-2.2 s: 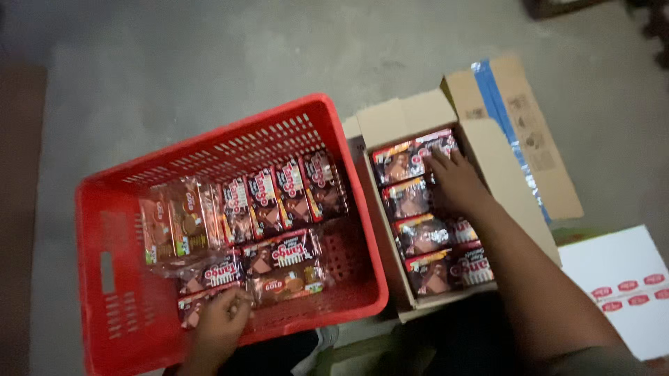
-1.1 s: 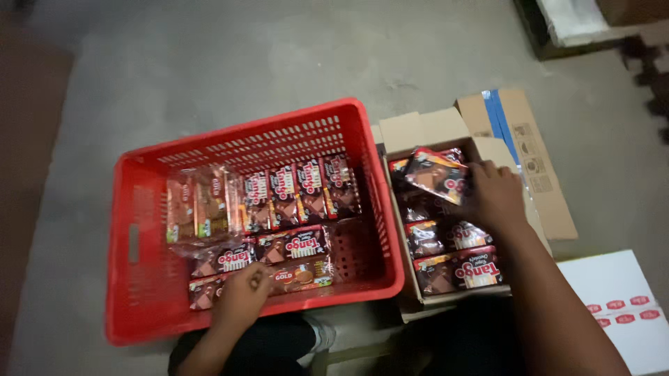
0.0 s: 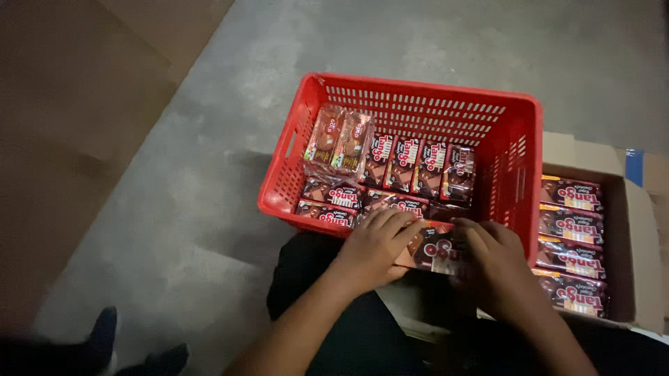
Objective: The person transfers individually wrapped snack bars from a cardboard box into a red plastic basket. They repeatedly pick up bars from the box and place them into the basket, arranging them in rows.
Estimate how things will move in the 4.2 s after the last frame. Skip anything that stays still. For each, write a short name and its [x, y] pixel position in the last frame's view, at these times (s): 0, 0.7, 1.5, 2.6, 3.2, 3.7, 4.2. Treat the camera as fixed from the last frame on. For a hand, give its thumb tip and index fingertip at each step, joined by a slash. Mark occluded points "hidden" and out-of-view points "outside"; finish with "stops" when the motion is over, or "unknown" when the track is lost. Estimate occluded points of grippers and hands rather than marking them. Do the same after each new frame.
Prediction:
Tango chocolate wafer pack: [434, 249] [401, 205] [395, 225] [393, 231] stops
left hand: [404, 270]/[424, 222] [373, 221]/[395, 185] [379, 234]/[404, 219] [379, 231]/[403, 211] [394, 243]/[414, 226] [387, 243]/[417, 221] [404, 208]/[407, 206]
right hand: [454, 287]/[453, 230] [504, 184]/[535, 147] [504, 186]/[524, 143] [504, 193]/[535, 148] [503, 188]/[529, 148] [502, 189]/[534, 146] [509, 187]/[538, 145]

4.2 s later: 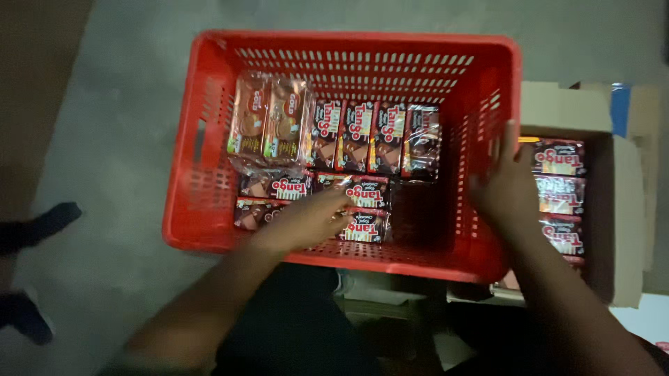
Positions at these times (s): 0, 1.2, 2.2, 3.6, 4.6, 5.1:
Tango chocolate wafer pack: hidden [528, 275] [528, 275] [534, 273] [478, 326] [416, 281]
left hand: [349, 220]/[355, 212] [348, 224]/[345, 233] [352, 229]/[347, 241] [352, 227]/[346, 239] [414, 354]/[414, 274] [371, 323]/[380, 268]
right hand: [477, 179]/[514, 120] [538, 274]/[538, 255] [527, 288]/[534, 254] [531, 277]/[536, 245] outside/[507, 313] [448, 295]/[471, 246]

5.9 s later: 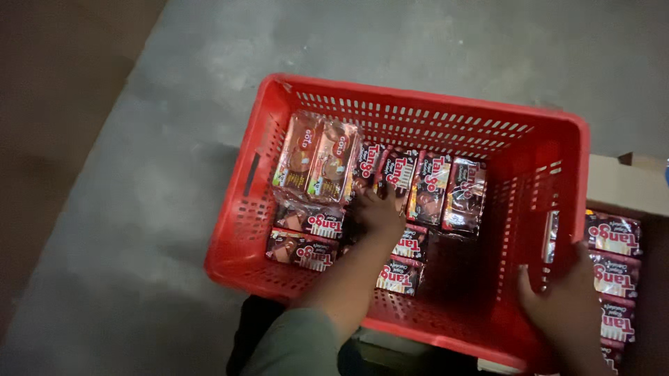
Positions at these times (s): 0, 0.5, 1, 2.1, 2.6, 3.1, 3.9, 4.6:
red plastic basket: [402, 219] [407, 217] [405, 214] [398, 221] [392, 214] stops
Tango chocolate wafer pack: [595, 331] [595, 331] [595, 331] [595, 331] [595, 331] [595, 331] [591, 321] outside
left hand: [408, 215]/[389, 180] [387, 202]/[387, 169] [381, 205]/[381, 169] [377, 225]/[385, 207] [405, 302]/[400, 289] [413, 311]/[406, 309] [409, 286]/[403, 292] [408, 290]/[401, 300]
right hand: [521, 269]/[583, 244] [522, 265]/[581, 243] [522, 265]/[577, 239] [524, 274]/[580, 248] [574, 297]/[602, 277] outside/[617, 354] [592, 333]/[603, 306] outside

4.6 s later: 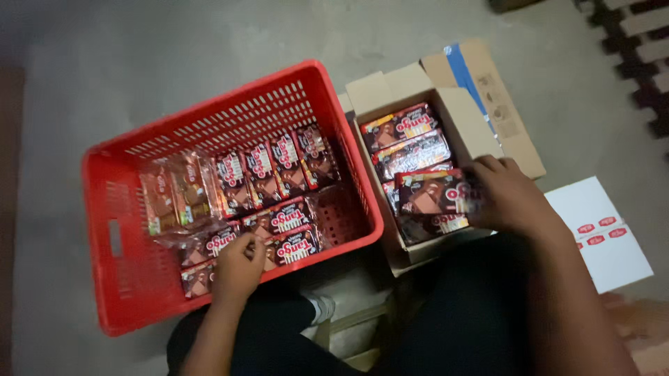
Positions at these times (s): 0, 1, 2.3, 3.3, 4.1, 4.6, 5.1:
red plastic basket: [230, 198] [230, 198] [251, 196] [248, 196] [240, 193] [235, 191] [233, 200]
Tango chocolate wafer pack: [439, 194] [294, 268] [264, 173] stops
left hand: [259, 241]/[261, 252] [294, 309]/[276, 266] [291, 199]/[263, 174] [276, 201]/[256, 168] [242, 191]/[241, 182] [281, 248]/[284, 234] [284, 243]/[284, 248]
right hand: [467, 223]/[463, 171] [335, 286]/[302, 230] [344, 174]/[365, 151] [342, 175]/[363, 154] [339, 175]/[354, 152] [354, 193]/[365, 164] [412, 209]/[407, 197]

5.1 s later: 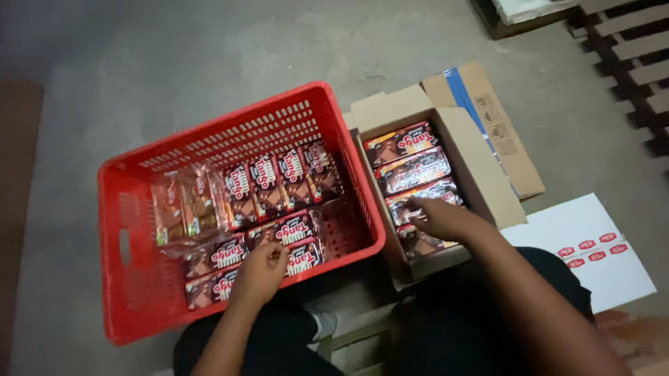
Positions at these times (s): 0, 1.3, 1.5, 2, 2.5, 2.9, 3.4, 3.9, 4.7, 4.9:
red plastic basket: [238, 214] [238, 214] [238, 214] [238, 214] [238, 214] [238, 214] [255, 206] [260, 206] stops
Tango chocolate wafer pack: [413, 170] [410, 173] [412, 174] [433, 174] [359, 268] [306, 289] [261, 209] [293, 176] stops
left hand: [288, 252]/[288, 257] [279, 245]/[277, 261] [280, 246]/[283, 257] [280, 248]/[274, 264] [320, 329]/[295, 270] [290, 338]/[276, 287] [275, 238]/[256, 224] [314, 198]/[297, 182] [316, 194]/[301, 170] [316, 192]/[297, 167]
right hand: [412, 220]/[407, 209] [429, 186]/[426, 158] [431, 187]/[425, 161] [458, 208]/[465, 159] [401, 292]/[376, 235] [351, 296]/[312, 251] [341, 186]/[359, 162] stops

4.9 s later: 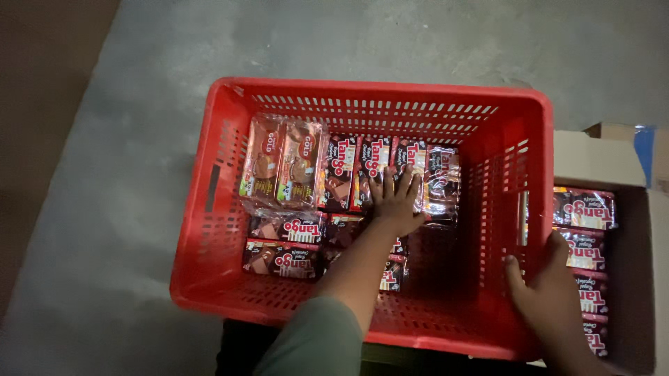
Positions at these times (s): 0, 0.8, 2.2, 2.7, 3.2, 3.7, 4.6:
red plastic basket: [368, 214] [360, 210] [351, 210] stops
Tango chocolate wafer pack: [578, 209] [578, 209] [578, 209] [559, 208] [560, 216] outside outside
left hand: [429, 216]/[418, 174] [409, 204]/[406, 189] [412, 295]/[408, 308] [407, 292]/[400, 304] [407, 290]/[402, 305] [421, 309]/[410, 313] outside/[445, 373]
right hand: [510, 260]/[545, 234] [512, 261]/[540, 234] [583, 238]/[588, 203] [556, 238]/[582, 194] [557, 249]/[586, 214] outside outside

